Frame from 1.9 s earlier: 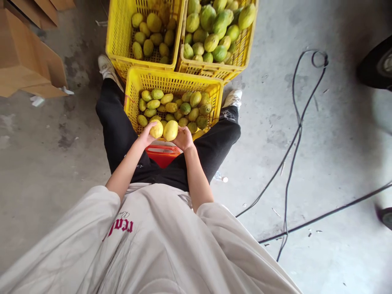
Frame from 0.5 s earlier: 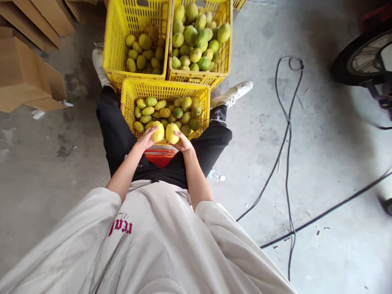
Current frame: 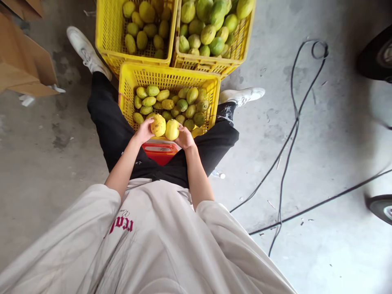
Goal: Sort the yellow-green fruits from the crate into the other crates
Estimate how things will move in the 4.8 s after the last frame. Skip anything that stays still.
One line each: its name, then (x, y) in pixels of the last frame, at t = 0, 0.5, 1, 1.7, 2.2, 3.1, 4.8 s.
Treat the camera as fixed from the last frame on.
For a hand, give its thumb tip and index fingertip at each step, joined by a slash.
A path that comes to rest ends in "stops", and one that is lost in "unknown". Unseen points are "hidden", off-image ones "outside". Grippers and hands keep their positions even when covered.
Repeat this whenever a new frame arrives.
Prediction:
left hand: (155, 119)/(158, 116) (156, 120)/(162, 119) (163, 123)/(162, 121) (163, 125)/(162, 121) (153, 117)/(156, 117) (151, 115)/(160, 114) (155, 115)/(163, 113)

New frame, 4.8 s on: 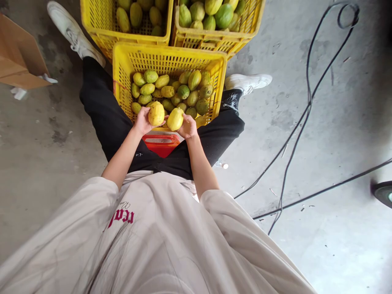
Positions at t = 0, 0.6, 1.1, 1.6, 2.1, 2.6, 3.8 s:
yellow fruit with brown speckles: (156, 114) (155, 114) (155, 114) (157, 115) (151, 119) (149, 114) (125, 24)
smooth yellow fruit: (175, 119) (178, 119) (177, 115) (177, 118) (197, 35) outside hidden
left hand: (153, 104)/(162, 102) (151, 103)/(160, 104) (151, 106)/(162, 104) (157, 109)/(157, 107) (151, 112)/(149, 112) (145, 102)/(145, 104) (135, 20)/(122, 9)
right hand: (179, 109)/(176, 110) (182, 103)/(176, 108) (179, 105)/(172, 108) (175, 111)/(173, 109) (201, 31)/(186, 36) (177, 123)/(173, 121) (170, 94)/(167, 99)

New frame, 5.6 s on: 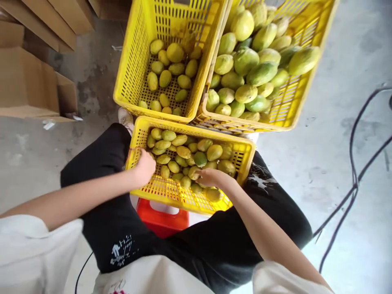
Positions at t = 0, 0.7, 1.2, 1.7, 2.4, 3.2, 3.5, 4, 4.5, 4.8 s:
large ridged yellow fruit: (183, 152) (183, 152) (183, 152) (184, 152) (167, 160) (165, 177) (170, 184) (170, 183) (170, 176) (175, 186)
yellow-green oval fruit: (214, 152) (214, 152) (214, 152) (215, 153) (207, 170) (192, 206) (198, 201) (193, 202) (191, 201) (196, 202)
left hand: (150, 166)/(154, 167) (170, 156)/(171, 156) (173, 164)/(177, 149) (189, 163)/(182, 150) (170, 153)/(171, 148) (170, 175)/(175, 164) (177, 186)/(177, 169) (176, 184)/(174, 168) (172, 174)/(172, 165) (186, 196)/(180, 171)

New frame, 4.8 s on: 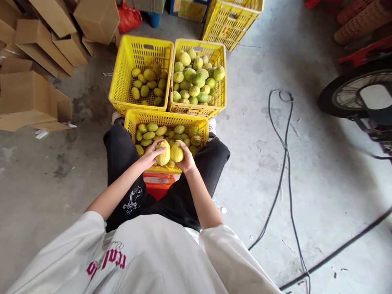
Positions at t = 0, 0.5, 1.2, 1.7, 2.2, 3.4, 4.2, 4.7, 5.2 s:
left hand: (169, 149)/(165, 141) (171, 152)/(162, 143) (162, 142)/(157, 139) (162, 144)/(160, 143) (168, 147)/(161, 140) (157, 140)/(156, 140) (162, 143)/(157, 140) (166, 144)/(160, 140) (172, 150)/(164, 146)
right hand: (177, 143)/(178, 142) (174, 145)/(178, 144) (172, 145)/(175, 144) (171, 147)/(172, 143) (169, 150)/(173, 144) (176, 145)/(174, 144) (175, 147)/(176, 143) (169, 147)/(174, 145) (175, 147)/(174, 144)

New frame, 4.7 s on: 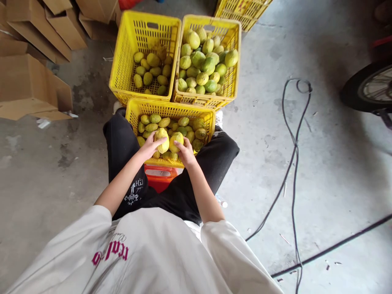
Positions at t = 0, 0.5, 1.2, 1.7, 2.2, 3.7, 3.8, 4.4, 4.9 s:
large ridged yellow fruit: (162, 140) (164, 143) (162, 141) (164, 145) (161, 141) (154, 139) (156, 141) (154, 144) (155, 145)
left hand: (169, 137)/(162, 132) (174, 143)/(166, 138) (163, 139)/(160, 135) (172, 143)/(165, 136) (160, 130)/(166, 132) (149, 134)/(152, 130) (151, 135)/(152, 131) (151, 139)/(150, 135) (154, 139)/(153, 135)
right hand: (171, 139)/(177, 138) (178, 140)/(177, 137) (178, 140)/(180, 138) (183, 140)/(182, 140) (180, 141)/(178, 140) (176, 145)/(175, 139) (174, 144)/(176, 139) (180, 139)/(178, 138) (182, 140)/(180, 137)

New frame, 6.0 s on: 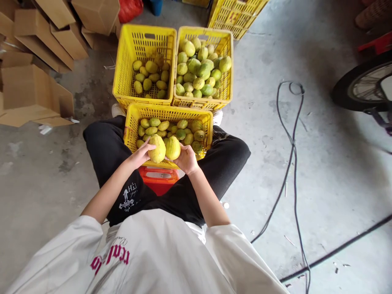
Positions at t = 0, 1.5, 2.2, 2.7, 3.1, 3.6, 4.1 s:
left hand: (157, 147)/(162, 136) (156, 142)/(160, 135) (153, 142)/(157, 138) (153, 138)/(159, 138) (155, 141)/(161, 138) (155, 144)/(159, 141) (151, 138)/(156, 138)

